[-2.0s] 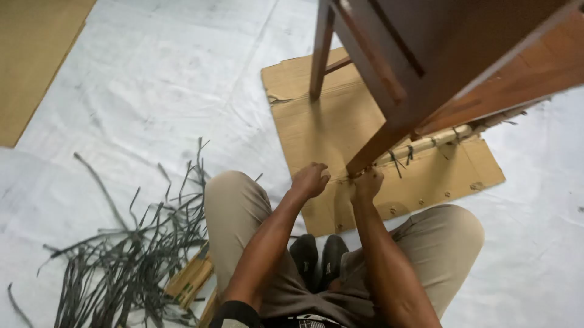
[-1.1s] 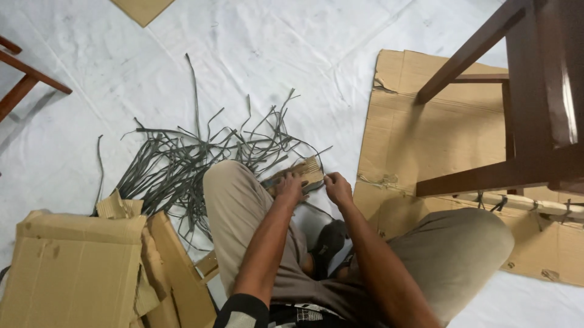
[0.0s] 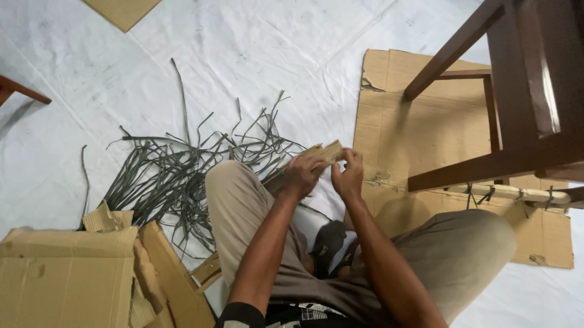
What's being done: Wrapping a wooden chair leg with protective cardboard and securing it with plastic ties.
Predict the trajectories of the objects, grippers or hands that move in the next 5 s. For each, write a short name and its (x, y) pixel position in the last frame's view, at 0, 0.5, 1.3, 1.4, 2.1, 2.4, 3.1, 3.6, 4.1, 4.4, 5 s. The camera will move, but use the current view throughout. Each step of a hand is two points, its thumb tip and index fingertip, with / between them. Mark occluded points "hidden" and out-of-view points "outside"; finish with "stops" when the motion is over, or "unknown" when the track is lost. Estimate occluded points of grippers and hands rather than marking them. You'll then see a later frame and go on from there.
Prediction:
brown cardboard strip: (315, 160) (342, 159) (393, 153) (408, 156) (472, 196) (487, 192) (490, 192) (498, 194) (498, 194) (498, 194) (515, 195)
dark plastic tie: hidden hidden hidden hidden (420, 216) (421, 217) (424, 219) (426, 220) (475, 214) (473, 225) (516, 238)
left hand: (326, 165)/(324, 161) (340, 163)/(336, 160) (367, 160)/(365, 159) (377, 162)/(377, 158) (439, 179)/(451, 160) (485, 204)/(478, 174) (478, 202)/(463, 174) (468, 207)/(470, 214) (453, 195)/(459, 195) (465, 207)/(471, 204) (523, 207)/(519, 172)
right hand: (337, 166)/(338, 161) (367, 153)/(371, 150) (394, 174)/(403, 166) (400, 176)/(410, 169) (465, 217)/(478, 203) (476, 210)/(493, 205) (467, 206)/(501, 206) (483, 218)/(475, 206) (502, 229)/(491, 235) (488, 227)/(478, 225) (550, 219)/(557, 212)

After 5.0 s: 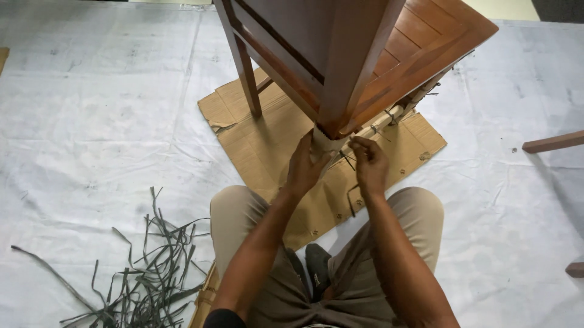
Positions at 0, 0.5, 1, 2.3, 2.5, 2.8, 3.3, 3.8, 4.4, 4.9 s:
dark plastic tie: (351, 173) (341, 184) (332, 157) (326, 155) (325, 153) (324, 153) (324, 162) stops
left hand: (333, 153)/(316, 131) (328, 160)/(320, 131) (311, 136)/(316, 136) (318, 156)/(314, 146) (323, 159)/(319, 152) (330, 161)/(326, 160) (326, 170)/(324, 172) (326, 176)/(328, 172) (320, 171)/(323, 168) (310, 156)/(325, 161)
right hand: (355, 146)/(355, 138) (331, 165)/(329, 145) (324, 154)/(319, 150) (331, 152)/(345, 149) (330, 150)/(339, 146) (332, 162)/(329, 161) (324, 184)/(322, 184) (330, 163)/(326, 165) stops

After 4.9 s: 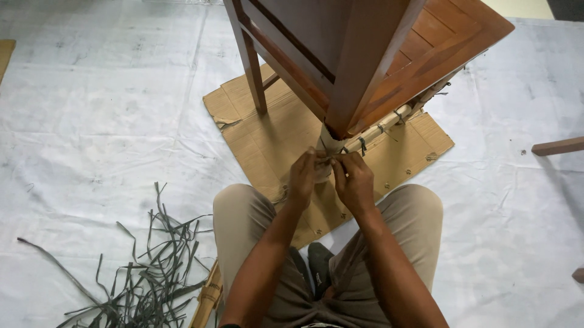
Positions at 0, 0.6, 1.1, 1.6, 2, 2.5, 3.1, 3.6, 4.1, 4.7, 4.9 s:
left hand: (313, 150)/(328, 156) (326, 154)/(327, 154) (329, 164)/(330, 154) (318, 160)/(319, 159) (321, 160)/(316, 168) (317, 154)/(315, 162) (328, 173)/(324, 180) (306, 152)/(317, 162) (326, 158)/(328, 157) (325, 163)/(327, 158) (324, 164)/(326, 158)
right hand: (335, 160)/(332, 158) (338, 157)/(336, 155) (337, 160)/(333, 158) (346, 154)/(347, 152) (348, 152)/(349, 150) (352, 153)/(353, 153) (337, 166)/(334, 159) (330, 163)/(328, 160) stops

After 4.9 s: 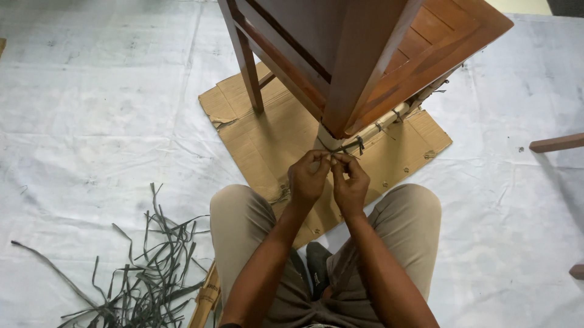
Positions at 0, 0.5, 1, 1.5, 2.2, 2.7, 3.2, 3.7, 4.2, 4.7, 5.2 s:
dark plastic tie: hidden hidden hidden hidden hidden hidden hidden hidden (209, 204) (208, 208) (266, 205)
left hand: (327, 160)/(328, 155) (329, 162)/(332, 155) (328, 158)/(330, 156) (324, 152)/(324, 150) (328, 155)/(325, 150) (330, 172)/(324, 169) (310, 186)/(308, 189) (280, 216)/(277, 216) (225, 209)/(222, 209) (221, 211)/(224, 210) (259, 193)/(253, 186)
right hand: (334, 161)/(335, 157) (333, 163)/(333, 157) (330, 165)/(332, 159) (334, 166)/(336, 167) (331, 169)/(331, 169) (325, 181)/(324, 177) (309, 202)/(312, 201) (288, 215)/(288, 209) (282, 220)/(281, 214) (283, 221)/(285, 215) (277, 199)/(277, 199)

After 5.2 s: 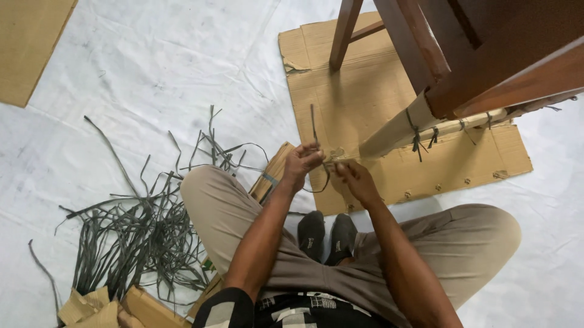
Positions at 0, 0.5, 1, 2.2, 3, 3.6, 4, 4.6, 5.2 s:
dark plastic tie: (324, 168) (344, 164) (386, 155) (398, 118) (389, 147) (393, 153) (393, 149) (393, 146) (392, 142)
left hand: (322, 154)/(317, 145) (337, 155)/(332, 150) (346, 145)/(342, 140) (388, 122)/(389, 122) (391, 152)/(387, 151) (387, 157)/(388, 154) (387, 162)/(393, 156) (383, 149)/(386, 149) (391, 138)/(393, 141)
right hand: (338, 166)/(336, 165) (349, 166)/(350, 170) (430, 160)/(430, 164) (428, 132)/(424, 137) (394, 161)/(389, 161) (407, 155)/(406, 151) (399, 152)/(400, 150) stops

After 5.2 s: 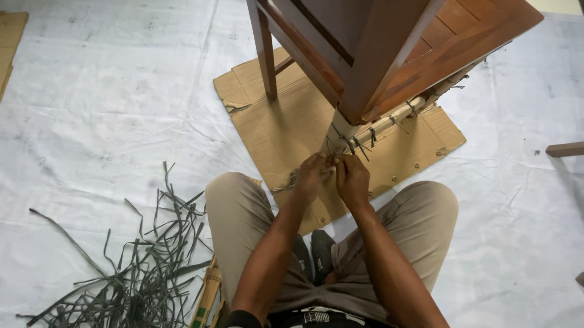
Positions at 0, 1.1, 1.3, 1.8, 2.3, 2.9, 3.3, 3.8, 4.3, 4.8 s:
left hand: (327, 150)/(332, 152) (325, 164)/(327, 165) (321, 159)/(324, 159) (318, 149)/(319, 147) (315, 145)/(318, 146) (326, 163)/(330, 161) (328, 159)/(330, 158) (330, 152)/(330, 151) (327, 152)/(328, 154) (326, 152)/(326, 157)
right hand: (337, 159)/(336, 159) (337, 165)/(335, 160) (340, 162)/(339, 157) (349, 160)/(345, 156) (347, 162)/(343, 160) (340, 161)/(335, 153) (334, 158)/(331, 154) (334, 160)/(331, 156) (334, 156)/(338, 154) (331, 160)/(332, 153)

